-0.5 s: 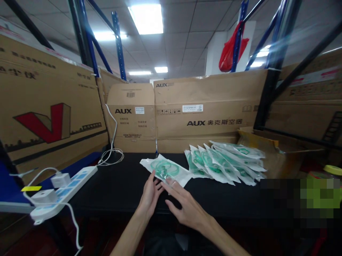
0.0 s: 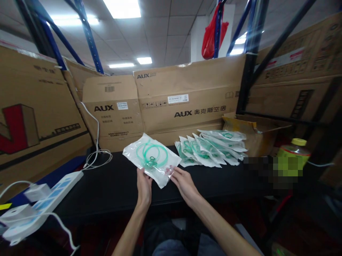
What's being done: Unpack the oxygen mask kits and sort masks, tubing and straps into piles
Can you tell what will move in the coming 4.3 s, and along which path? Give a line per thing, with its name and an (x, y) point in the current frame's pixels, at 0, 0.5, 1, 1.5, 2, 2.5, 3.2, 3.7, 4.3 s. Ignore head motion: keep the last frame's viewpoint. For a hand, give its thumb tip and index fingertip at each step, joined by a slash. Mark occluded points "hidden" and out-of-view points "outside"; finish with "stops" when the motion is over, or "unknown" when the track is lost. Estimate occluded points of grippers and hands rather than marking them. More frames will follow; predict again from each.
white and clear kit pouch: (152, 159) (158, 161) (162, 164) (153, 163) (148, 155) (151, 156) (162, 152) stops
coiled green tubing: (152, 154) (159, 157) (164, 162) (172, 172) (200, 183) (202, 183) (187, 181) (186, 184) (178, 182)
clear oxygen mask: (150, 164) (158, 167) (161, 170) (163, 178) (188, 186) (190, 186) (167, 184) (165, 186) (162, 177)
green elastic strap: hidden hidden hidden (164, 180) (189, 189) (192, 190) (169, 189) (168, 192) (163, 179)
left hand: (144, 167)/(147, 162) (149, 167)/(153, 164) (151, 166)/(155, 163) (144, 167)/(148, 165) (146, 163)/(142, 160) (172, 155)/(164, 151) (166, 154)/(166, 151) (167, 185)/(166, 175) (158, 177)/(161, 168)
right hand: (170, 170)/(168, 167) (167, 167)/(166, 166) (167, 169)/(169, 166) (177, 174)/(180, 177) (208, 186)/(208, 189) (210, 188)/(210, 192) (200, 185)/(193, 188) (190, 194)/(193, 208) (176, 170)/(174, 170)

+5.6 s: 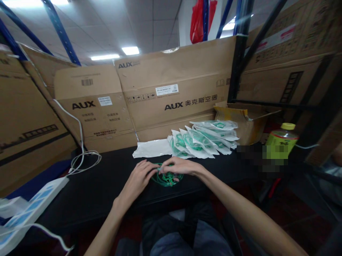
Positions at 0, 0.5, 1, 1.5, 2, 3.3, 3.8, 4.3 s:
green elastic strap: (169, 179) (175, 182) stops
left hand: (156, 171)/(160, 168) (162, 174)/(164, 172) (160, 173)/(164, 172) (159, 173)/(164, 177) (164, 175)/(165, 173) (159, 172)/(163, 176) (162, 174)/(164, 173) (157, 171)/(160, 179)
right hand: (161, 172)/(160, 176) (163, 173)/(164, 175) (164, 172)/(166, 176) stops

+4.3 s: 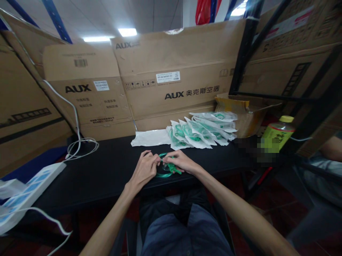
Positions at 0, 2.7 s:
clear oxygen mask: (168, 166) (184, 165)
green elastic strap: (174, 169) (189, 172)
right hand: (164, 159)/(164, 165) (181, 158)/(179, 164)

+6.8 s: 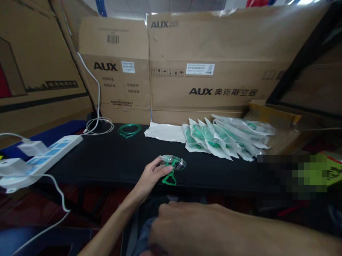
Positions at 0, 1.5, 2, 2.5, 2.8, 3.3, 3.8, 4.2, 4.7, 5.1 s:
clear oxygen mask: (173, 162) (180, 160) (176, 165) (182, 165) (187, 158) (186, 163) (187, 164) (181, 164) (189, 161) (193, 158)
green elastic strap: (170, 176) (181, 169) (174, 167) (178, 171) (180, 180) (180, 171) (176, 172) (171, 171) (175, 176) (158, 163)
left hand: (171, 167)/(172, 161) (171, 166)/(176, 168) (178, 164)/(178, 162) (179, 172)/(174, 180) (178, 177)/(176, 184) (180, 167)/(176, 174) (184, 174)/(183, 175) (179, 170)/(178, 171) (176, 177)/(175, 183) (160, 162)/(158, 168)
right hand: (153, 243)/(163, 246) (188, 162)/(183, 157) (184, 166)/(179, 159) (189, 162)/(185, 158) (194, 158)/(190, 156) (193, 164)/(189, 155) (187, 164)/(185, 158) (181, 173)/(180, 157) (186, 168)/(190, 156) (191, 164)/(198, 155)

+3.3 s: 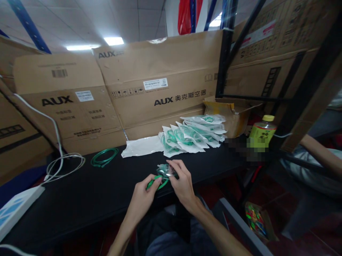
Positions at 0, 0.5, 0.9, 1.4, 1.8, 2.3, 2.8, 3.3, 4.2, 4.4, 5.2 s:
clear oxygen mask: (166, 171) (167, 172) (162, 173) (168, 168) (171, 163) (168, 165) (167, 163) (160, 163) (166, 167) (166, 168) (168, 171)
green elastic strap: (158, 181) (156, 184) (152, 185) (156, 188) (138, 183) (63, 197) (53, 208) stops
left hand: (160, 178)/(160, 185) (166, 182)/(167, 184) (161, 180)/(162, 182) (159, 188)/(160, 194) (140, 181)/(141, 187) (72, 188)/(63, 197) (115, 167)/(118, 177) (159, 164)/(164, 165) (162, 169)/(166, 165) (161, 169)/(165, 165) (163, 169)/(160, 166)
right hand: (172, 170)/(166, 163) (167, 172)/(164, 166) (164, 182)/(159, 168) (167, 175)/(168, 163) (171, 170)/(175, 159) (170, 174)/(171, 160) (169, 171)/(169, 159) (165, 172)/(164, 159) (166, 169)/(168, 161) (165, 169)/(165, 162) (168, 170)/(164, 164)

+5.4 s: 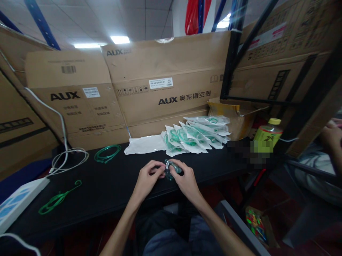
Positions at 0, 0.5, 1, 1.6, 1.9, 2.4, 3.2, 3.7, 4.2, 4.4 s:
clear oxygen mask: (171, 170) (172, 171) (173, 171) (173, 170) (173, 167) (172, 169) (166, 171) (152, 167) (123, 165) (124, 164)
small metal nose clip: (167, 166) (168, 165) (169, 166) (165, 165) (164, 164) (164, 165) (115, 182) (112, 188) stops
left hand: (166, 167)/(166, 168) (167, 169)/(169, 171) (168, 169)/(168, 168) (167, 169)/(168, 161) (165, 167)/(166, 161) (167, 169)/(167, 161) (116, 191)/(113, 182) (105, 188)/(105, 184) (99, 186)/(99, 197) (99, 186)/(99, 197)
right hand: (171, 167)/(167, 162) (171, 167)/(165, 163) (172, 166)/(167, 163) (170, 167)/(169, 164) (169, 171)/(168, 162) (169, 170)/(166, 166) (166, 174)/(165, 166) (151, 171)/(150, 162) (120, 170)/(121, 157) (126, 154)/(130, 150)

